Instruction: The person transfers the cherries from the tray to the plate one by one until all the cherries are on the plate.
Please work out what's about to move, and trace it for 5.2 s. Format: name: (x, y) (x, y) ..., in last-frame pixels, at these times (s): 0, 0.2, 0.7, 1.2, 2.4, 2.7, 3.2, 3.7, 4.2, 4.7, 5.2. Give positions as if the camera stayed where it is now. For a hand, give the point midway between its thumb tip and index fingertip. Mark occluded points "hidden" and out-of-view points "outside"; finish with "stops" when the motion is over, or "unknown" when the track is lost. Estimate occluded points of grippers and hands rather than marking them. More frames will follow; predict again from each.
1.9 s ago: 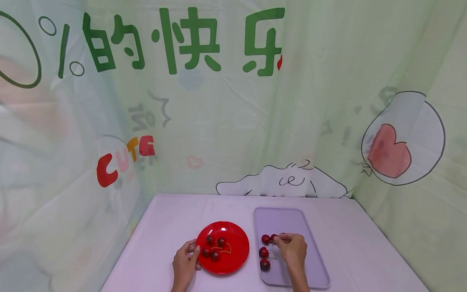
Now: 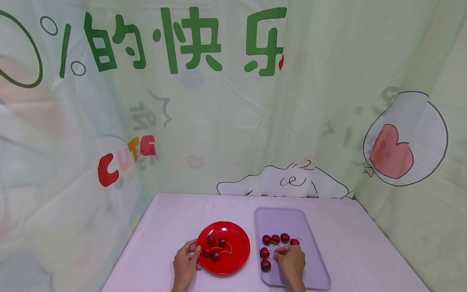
pair of red cherries with stems: (265, 259) (265, 259) (265, 259) (266, 259) (266, 257) (267, 256) (266, 255) (265, 254) (257, 252) (247, 252) (240, 254)
right hand: (286, 253) (286, 253) (287, 251) (287, 251) (286, 250) (287, 249) (286, 249) (285, 248) (279, 245) (270, 246) (262, 246)

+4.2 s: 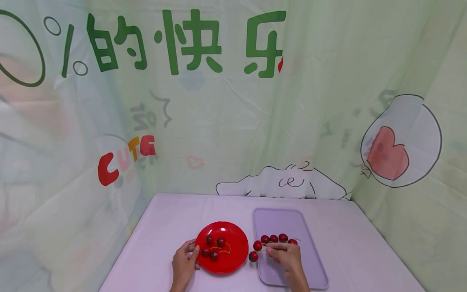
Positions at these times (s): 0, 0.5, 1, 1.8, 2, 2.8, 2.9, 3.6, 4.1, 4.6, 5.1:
pair of red cherries with stems: (255, 251) (246, 252) (239, 254) (233, 252) stops
right hand: (277, 245) (268, 245) (261, 246) (256, 245) (255, 244) (253, 245) (252, 246) (255, 242) (268, 240) (288, 238) (300, 235)

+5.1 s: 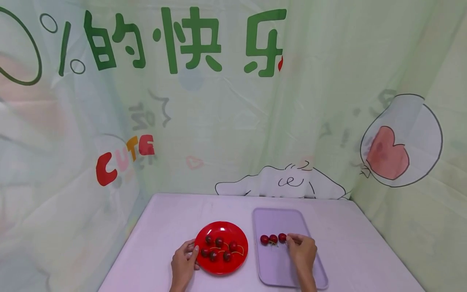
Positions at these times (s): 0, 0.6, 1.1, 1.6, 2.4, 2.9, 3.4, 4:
right hand: (300, 235) (311, 236) (310, 239) (309, 241) (312, 240) (315, 242) (317, 244) (318, 245)

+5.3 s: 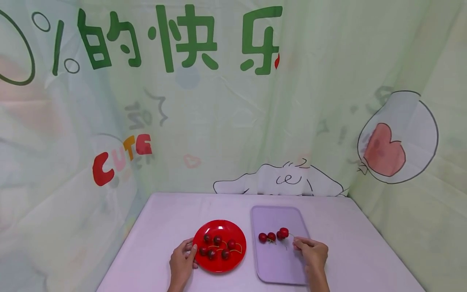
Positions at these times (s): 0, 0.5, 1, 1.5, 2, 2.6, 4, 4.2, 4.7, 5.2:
red cherry with stem: (284, 232) (272, 231) (266, 232) (255, 231) (250, 232) (244, 233) (236, 237) stops
right hand: (305, 238) (292, 236) (286, 236) (276, 236) (271, 237) (265, 237) (256, 237) stops

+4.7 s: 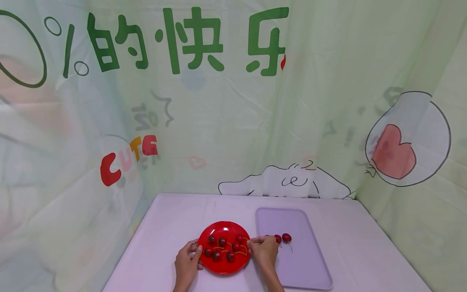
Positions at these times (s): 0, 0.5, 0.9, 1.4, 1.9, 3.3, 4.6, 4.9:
right hand: (260, 240) (261, 241) (261, 241) (263, 239) (273, 236) (302, 248) stops

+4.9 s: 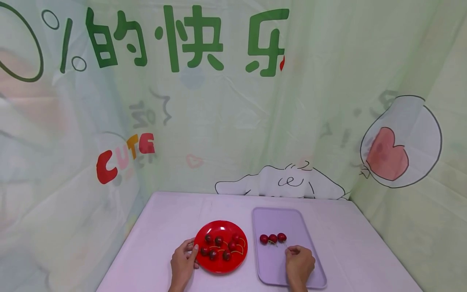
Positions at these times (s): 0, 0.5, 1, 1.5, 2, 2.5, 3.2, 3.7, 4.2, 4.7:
right hand: (299, 249) (300, 248) (302, 248) (301, 247) (300, 246) (302, 243) (301, 242) (299, 242) (297, 241) (294, 240)

